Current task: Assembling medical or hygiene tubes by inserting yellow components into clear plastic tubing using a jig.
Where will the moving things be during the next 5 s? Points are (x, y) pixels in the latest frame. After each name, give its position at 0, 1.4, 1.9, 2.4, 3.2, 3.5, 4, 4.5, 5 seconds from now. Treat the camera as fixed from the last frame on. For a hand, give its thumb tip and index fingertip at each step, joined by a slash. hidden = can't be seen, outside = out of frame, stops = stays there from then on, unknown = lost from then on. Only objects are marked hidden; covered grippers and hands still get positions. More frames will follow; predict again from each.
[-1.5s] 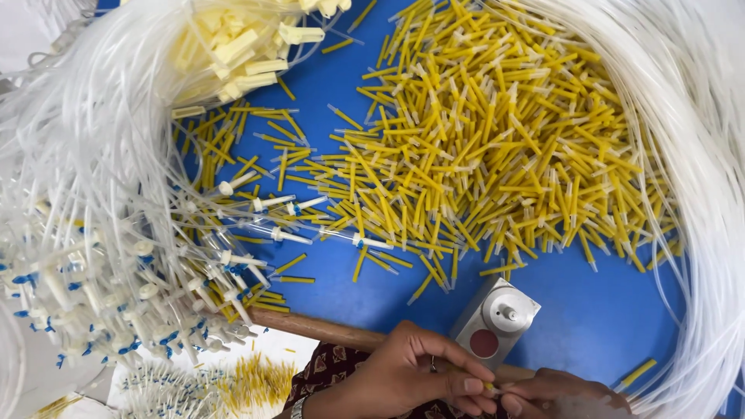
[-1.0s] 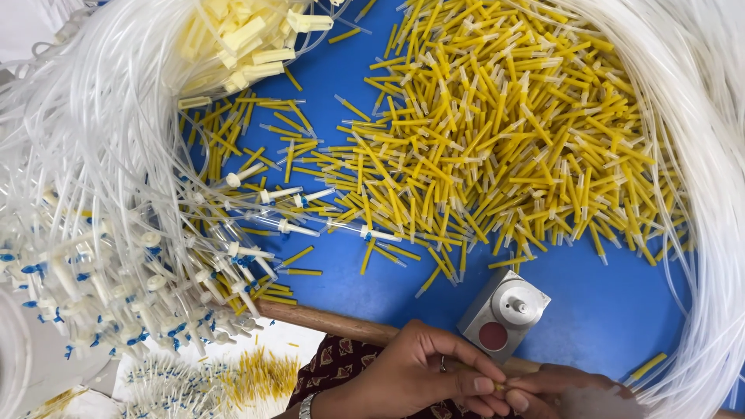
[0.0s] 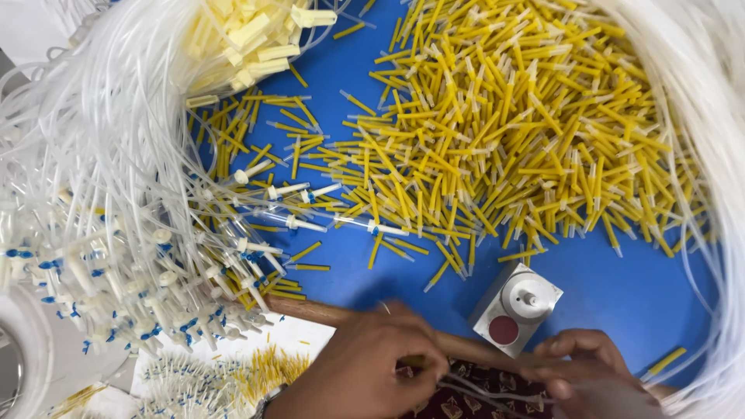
bundle of clear plastic tubes: (605, 398) (611, 402) (600, 389) (584, 404) (599, 399) (592, 387) (568, 380) (613, 405) (613, 403)
yellow connector with clear tip: hidden hidden hidden (434, 329) (434, 329) (445, 333) (425, 323) (505, 386) (508, 387)
left hand: (441, 375)/(447, 368) (487, 370)/(503, 368) (490, 367)/(498, 359) (512, 387)/(519, 381) (427, 376)/(433, 368) (418, 343)/(433, 331) (424, 329)/(426, 310) (491, 380)/(504, 378) (492, 376)/(509, 378)
right hand: (552, 381)/(548, 372) (526, 392)/(520, 379) (525, 376)/(529, 385) (530, 374)/(524, 360) (545, 369)/(549, 358) (537, 380)/(542, 368) (525, 365)/(532, 357) (537, 402)/(534, 400) (530, 398)/(526, 393)

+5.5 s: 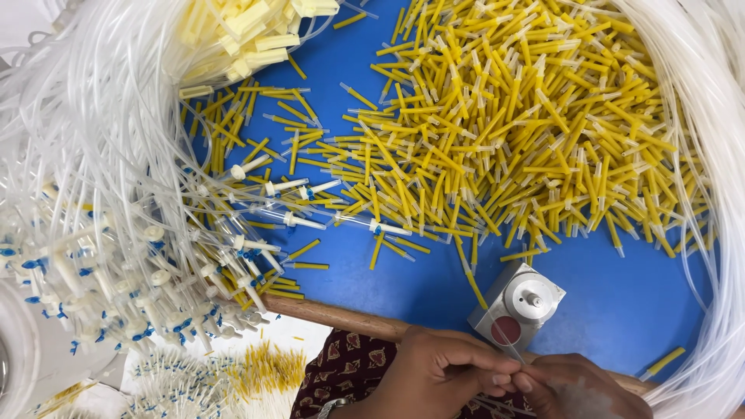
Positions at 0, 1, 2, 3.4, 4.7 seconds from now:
bundle of clear plastic tubes: (582, 400) (549, 364) (613, 404) (606, 411) (608, 375)
yellow connector with clear tip: hidden (487, 281) hidden (513, 384) hidden
left hand: (501, 375)/(511, 364) (457, 285)/(460, 277) (488, 372)/(496, 357) (503, 381)/(516, 380) (415, 253)/(408, 239)
right hand: (517, 383)/(507, 374) (522, 354)/(534, 342) (531, 386)/(531, 376) (527, 399)/(517, 398) (542, 362)/(557, 352)

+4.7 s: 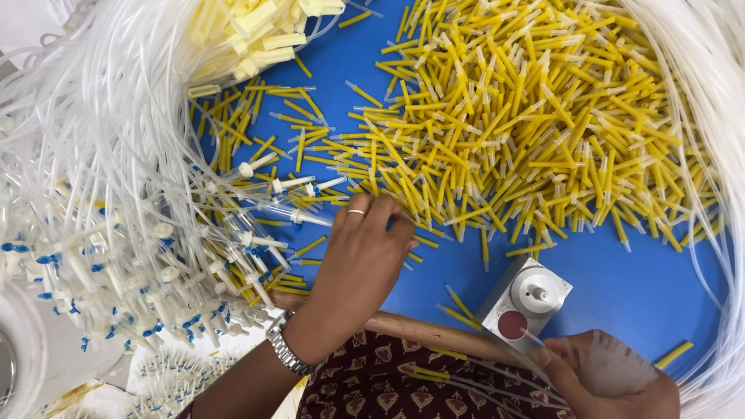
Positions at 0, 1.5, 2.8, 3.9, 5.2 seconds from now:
bundle of clear plastic tubes: (611, 367) (623, 408) (592, 369) (630, 410) (587, 364)
yellow connector with clear tip: hidden (448, 276) (455, 280) (523, 391) hidden
left hand: (414, 249)/(406, 235) (504, 366)/(515, 362) (434, 297)/(442, 284) (506, 382)/(523, 382) (404, 249)/(411, 235)
right hand: (545, 355)/(560, 345) (548, 386)/(533, 359) (536, 358)/(541, 346) (544, 402)/(546, 395) (542, 353)/(548, 343)

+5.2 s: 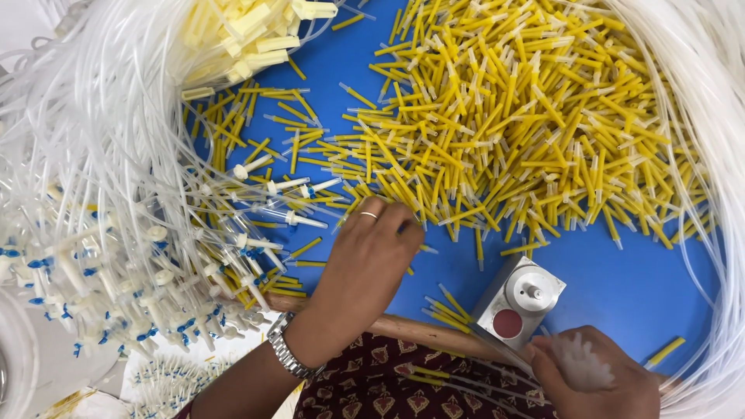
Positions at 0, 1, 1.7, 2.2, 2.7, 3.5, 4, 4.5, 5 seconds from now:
bundle of clear plastic tubes: (582, 363) (571, 361) (580, 389) (606, 397) (611, 375) (632, 397) (626, 405) (604, 397) (589, 363)
yellow connector with clear tip: (419, 244) (470, 322) (515, 362) hidden hidden hidden hidden hidden hidden
yellow connector with clear tip: hidden (404, 265) (404, 265) (404, 265) (439, 299) (508, 364) (523, 383) hidden hidden
left hand: (402, 249)/(409, 235) (487, 332)/(471, 324) (509, 358)/(518, 353) (491, 353)/(503, 345) (391, 276)/(406, 251) (500, 377)/(516, 360) (509, 380)/(523, 376) (515, 369)/(525, 354) (383, 272)/(386, 252)
right hand: (538, 352)/(544, 342) (528, 350)/(540, 336) (526, 361)/(540, 354) (532, 376)/(531, 357) (552, 359)/(554, 350) (547, 383)/(539, 358) (542, 398)/(536, 387) (530, 370)/(530, 354) (532, 360)/(551, 349)

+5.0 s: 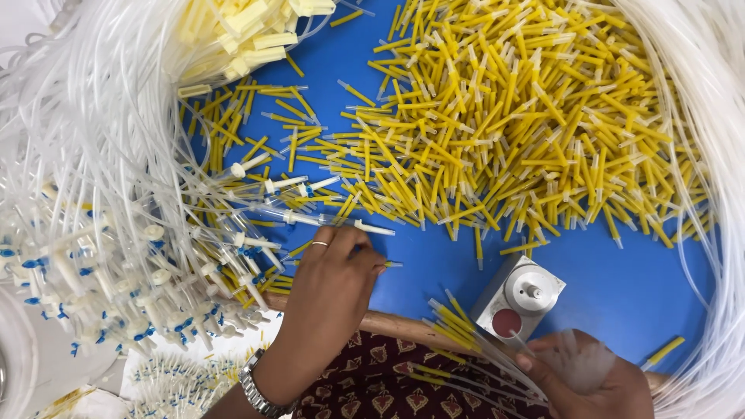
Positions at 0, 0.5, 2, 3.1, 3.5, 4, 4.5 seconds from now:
bundle of clear plastic tubes: (582, 363) (611, 380) (606, 394) (595, 363) (544, 354) (616, 402) (608, 395)
yellow connector with clear tip: (382, 264) (450, 319) hidden hidden hidden hidden hidden
yellow connector with clear tip: hidden hidden hidden (430, 297) (479, 333) (519, 374) hidden
left hand: (378, 272)/(381, 252) (456, 333)/(453, 320) (471, 365)/(481, 359) (441, 303)/(432, 293) (467, 336)/(476, 324) (498, 367)/(517, 362) (503, 365)/(515, 355)
right hand: (526, 360)/(545, 349) (546, 356)/(549, 347) (538, 370)/(531, 367) (529, 355)/(544, 359) (525, 356)/(531, 340) (542, 395)/(534, 382) (530, 375)/(529, 351)

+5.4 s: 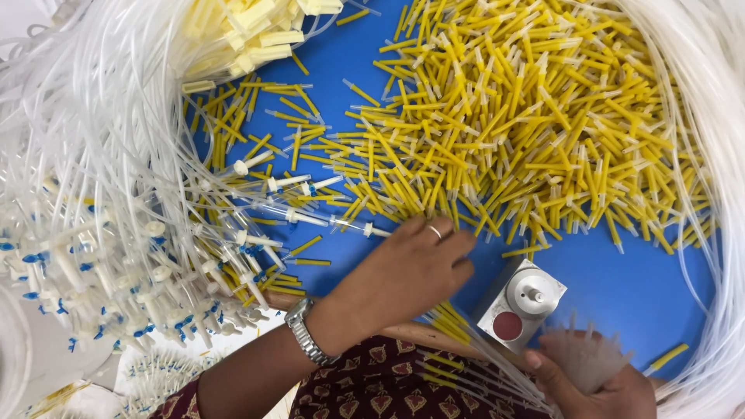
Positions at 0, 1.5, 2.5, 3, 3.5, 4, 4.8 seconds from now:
bundle of clear plastic tubes: (585, 357) (626, 396) (592, 395) (579, 369) (589, 384) (615, 402) (583, 389)
yellow connector with clear tip: hidden (499, 359) (513, 377) hidden hidden hidden hidden
yellow connector with clear tip: hidden (470, 265) (470, 265) (475, 275) (467, 328) (515, 376) hidden
left hand: (447, 275)/(446, 268) (490, 364)/(507, 350) (509, 376)/(517, 362) (457, 276)/(461, 269) (477, 339)/(471, 332) (503, 372)/(515, 367) (504, 366)/(516, 358)
right hand: (536, 360)/(551, 348) (536, 382)/(532, 360) (528, 373)/(526, 368) (524, 362)/(538, 345) (531, 372)/(533, 359) (530, 394)/(521, 387) (529, 361)/(525, 353)

